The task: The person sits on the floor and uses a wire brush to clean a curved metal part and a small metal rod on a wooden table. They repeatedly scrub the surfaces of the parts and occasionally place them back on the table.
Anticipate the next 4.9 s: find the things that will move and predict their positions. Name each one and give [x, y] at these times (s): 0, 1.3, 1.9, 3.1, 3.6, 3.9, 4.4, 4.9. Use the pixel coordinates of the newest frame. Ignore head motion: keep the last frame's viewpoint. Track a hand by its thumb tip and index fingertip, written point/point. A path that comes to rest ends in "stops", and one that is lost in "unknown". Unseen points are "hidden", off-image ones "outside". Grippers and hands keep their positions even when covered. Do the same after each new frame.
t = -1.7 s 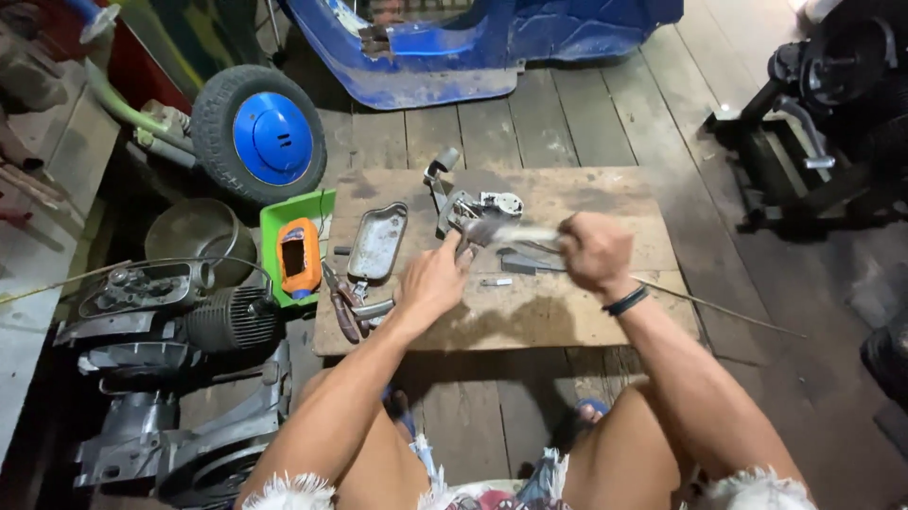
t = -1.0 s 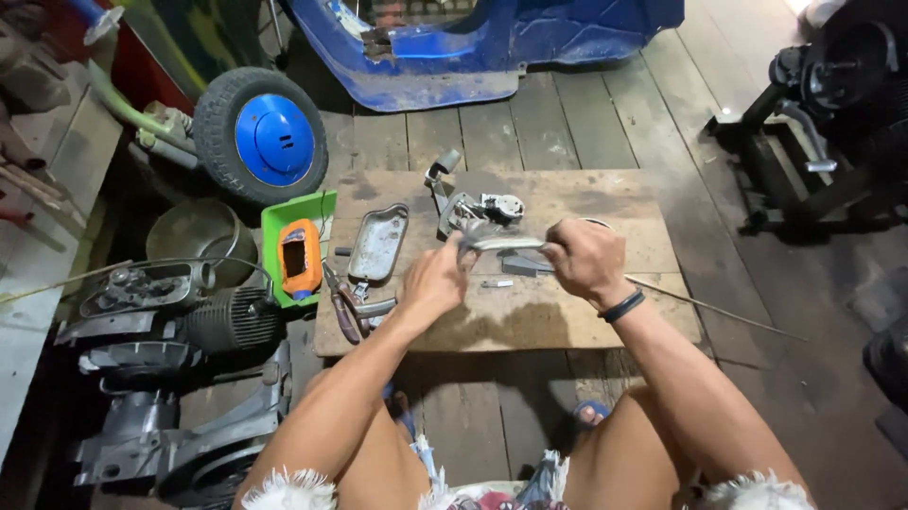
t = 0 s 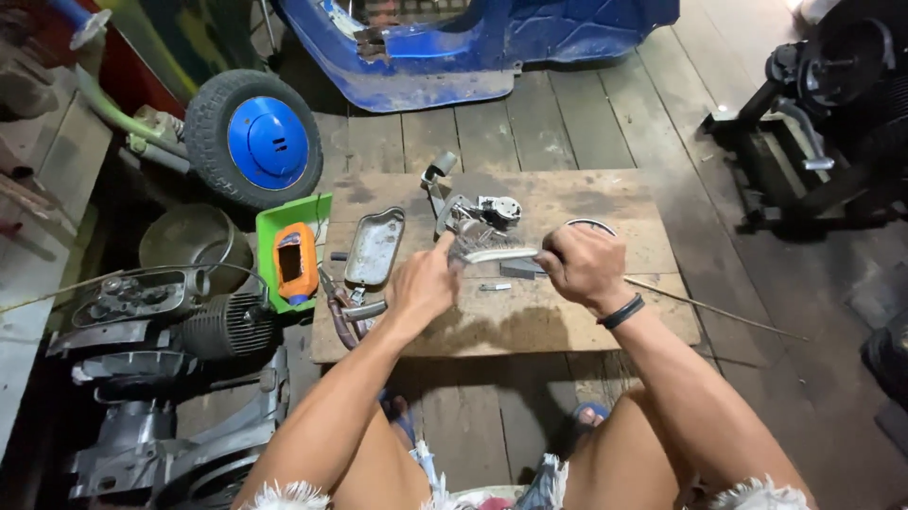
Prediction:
wire brush with red handle: [518, 254] [545, 230] [517, 253] [518, 253] [525, 242] [526, 239] [530, 244] [547, 235]
left hand: [466, 270]/[460, 250] [466, 269]/[458, 254] [469, 276]/[463, 257] stops
right hand: [535, 255]/[550, 251] [566, 237]/[577, 236] [535, 256]/[548, 250] [538, 255]/[548, 253] [546, 243]/[555, 244] [546, 242]/[552, 242] [553, 247]/[561, 241] [571, 240]/[577, 237]

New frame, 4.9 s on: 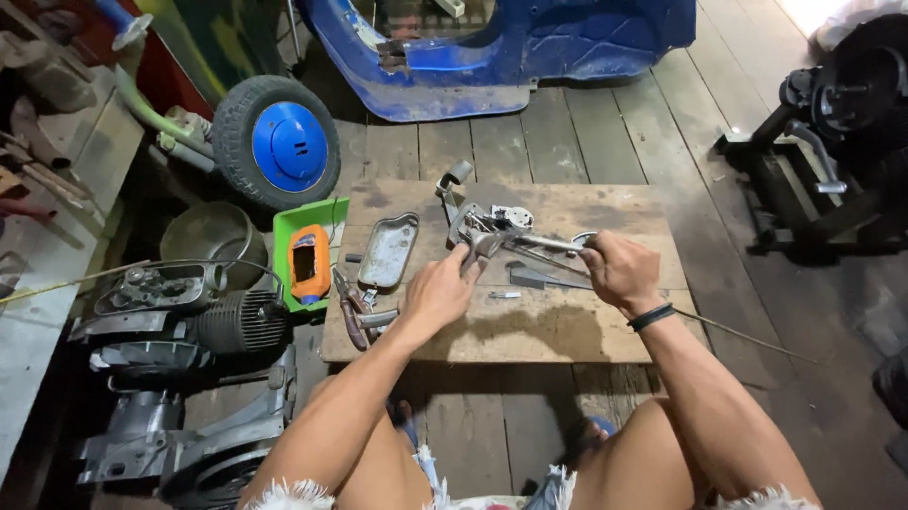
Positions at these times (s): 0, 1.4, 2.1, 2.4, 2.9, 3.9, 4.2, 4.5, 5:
wire brush with red handle: [559, 245] [526, 261] [559, 235] [541, 249] [551, 240] [533, 257] [573, 231] [545, 245] [548, 231]
left hand: [479, 275]/[475, 270] [475, 293]/[473, 297] [484, 280]/[478, 274] [478, 275]/[474, 268] [475, 277]/[471, 270] [465, 289]/[468, 261] [475, 273]/[469, 260] [482, 277]/[477, 268] [485, 281]/[481, 270]
right hand: [583, 251]/[589, 248] [548, 263]/[556, 260] [582, 244]/[591, 243] [565, 258]/[575, 252] [570, 246]/[589, 247] [552, 258]/[565, 240] [587, 241]/[599, 229] [559, 250]/[569, 240] [563, 237]/[575, 237]

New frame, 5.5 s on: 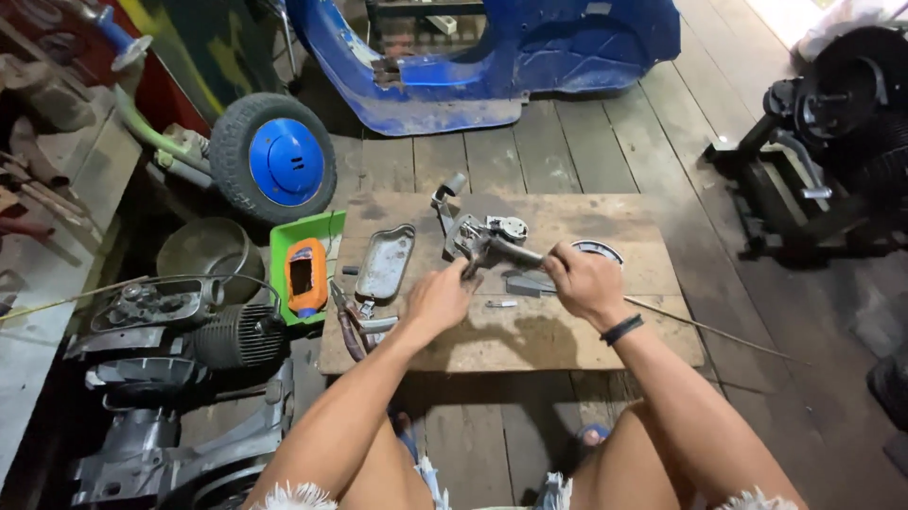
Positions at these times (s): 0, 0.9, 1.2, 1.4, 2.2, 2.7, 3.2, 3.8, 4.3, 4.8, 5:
wire brush with red handle: [531, 258] [530, 264] [546, 248] [520, 270] [539, 260] [616, 233] [657, 218] [619, 235] [550, 262] stops
curved metal lever with cylindrical end: [470, 268] [469, 274] [459, 262] [468, 270] [468, 269] [466, 273] [466, 271] [463, 266] [463, 285] stops
left hand: [475, 292]/[474, 276] [480, 286]/[473, 281] [467, 281]/[462, 272] [478, 292]/[471, 275] [475, 284]/[469, 277] [474, 288]/[468, 273] [468, 280]/[467, 269] [470, 278]/[463, 274] [462, 299]/[459, 292] stops
right hand: [546, 259]/[555, 261] [546, 267]/[560, 269] [570, 252]/[586, 261] [540, 270]/[555, 273] [560, 261]/[573, 267] [619, 241]/[617, 262] [677, 220]/[639, 257] [634, 243]/[623, 268] [571, 262]/[580, 277] [573, 264]/[590, 280] [573, 263]/[589, 280]

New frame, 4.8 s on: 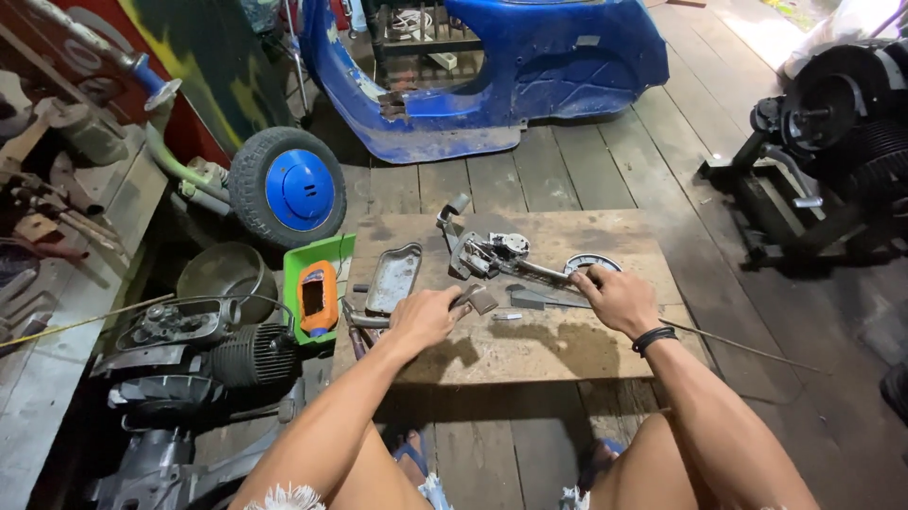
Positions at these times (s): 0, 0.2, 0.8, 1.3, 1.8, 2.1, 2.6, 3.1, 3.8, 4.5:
wire brush with red handle: [553, 275] [552, 274] [549, 268] [552, 256] [534, 252] [523, 246] [515, 268] [581, 244] [608, 222] [565, 239]
curved metal lever with cylindrical end: [465, 297] [467, 296] [469, 294] [474, 287] [491, 275] [492, 278] [497, 287] [507, 267] [535, 279] [514, 294]
left hand: [466, 314]/[460, 311] [468, 312]/[460, 309] [470, 314]/[456, 318] [472, 303]/[461, 309] [486, 293]/[484, 296] [490, 288]/[492, 285] [503, 293]/[492, 300] [493, 302]/[472, 313] [427, 226]/[472, 216] [535, 290]/[517, 297]
right hand: [574, 275]/[592, 291] [574, 274]/[591, 291] [570, 267]/[585, 285] [574, 259]/[583, 279] [509, 281]/[524, 269] [510, 275]/[519, 276] [510, 287]/[533, 290] [557, 257]/[573, 263] [576, 249]/[578, 254] [539, 271]/[546, 275]

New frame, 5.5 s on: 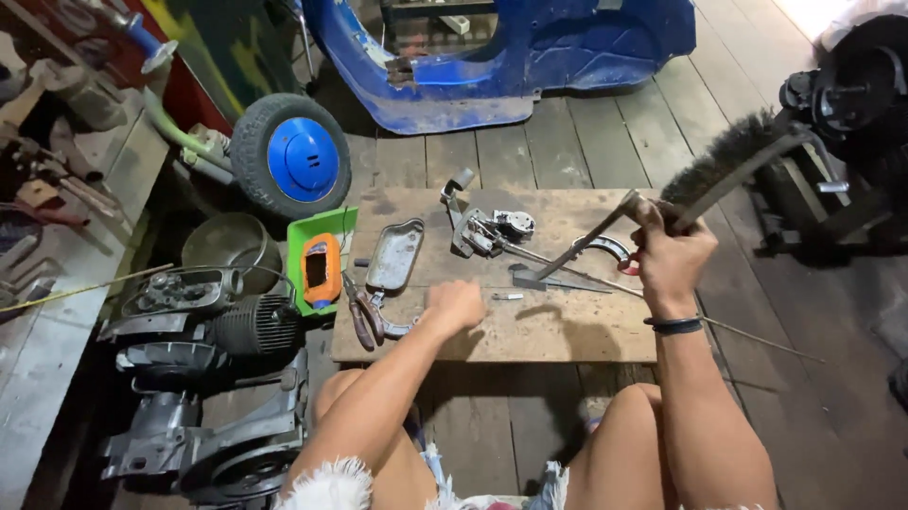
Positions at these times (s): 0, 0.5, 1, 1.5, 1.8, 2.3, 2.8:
wire brush with red handle: [712, 187] [643, 190] [633, 187] [606, 210] [584, 205] [559, 228] [536, 266]
curved metal lever with cylindrical end: [583, 242] [545, 246] [539, 238] [506, 222] [477, 213] [456, 211] [451, 210]
left hand: [486, 312]/[471, 315] [548, 287]/[536, 290] [537, 266]/[527, 291] [503, 253]/[510, 280] [474, 235]/[488, 263] [459, 227]/[472, 254] [454, 225]/[469, 251]
right hand: [648, 201]/[648, 208] [586, 207]/[588, 217] [597, 211]/[598, 215] [582, 233]/[589, 244] [567, 234]/[577, 248] [559, 260]/[572, 264] [556, 290]/[567, 293]

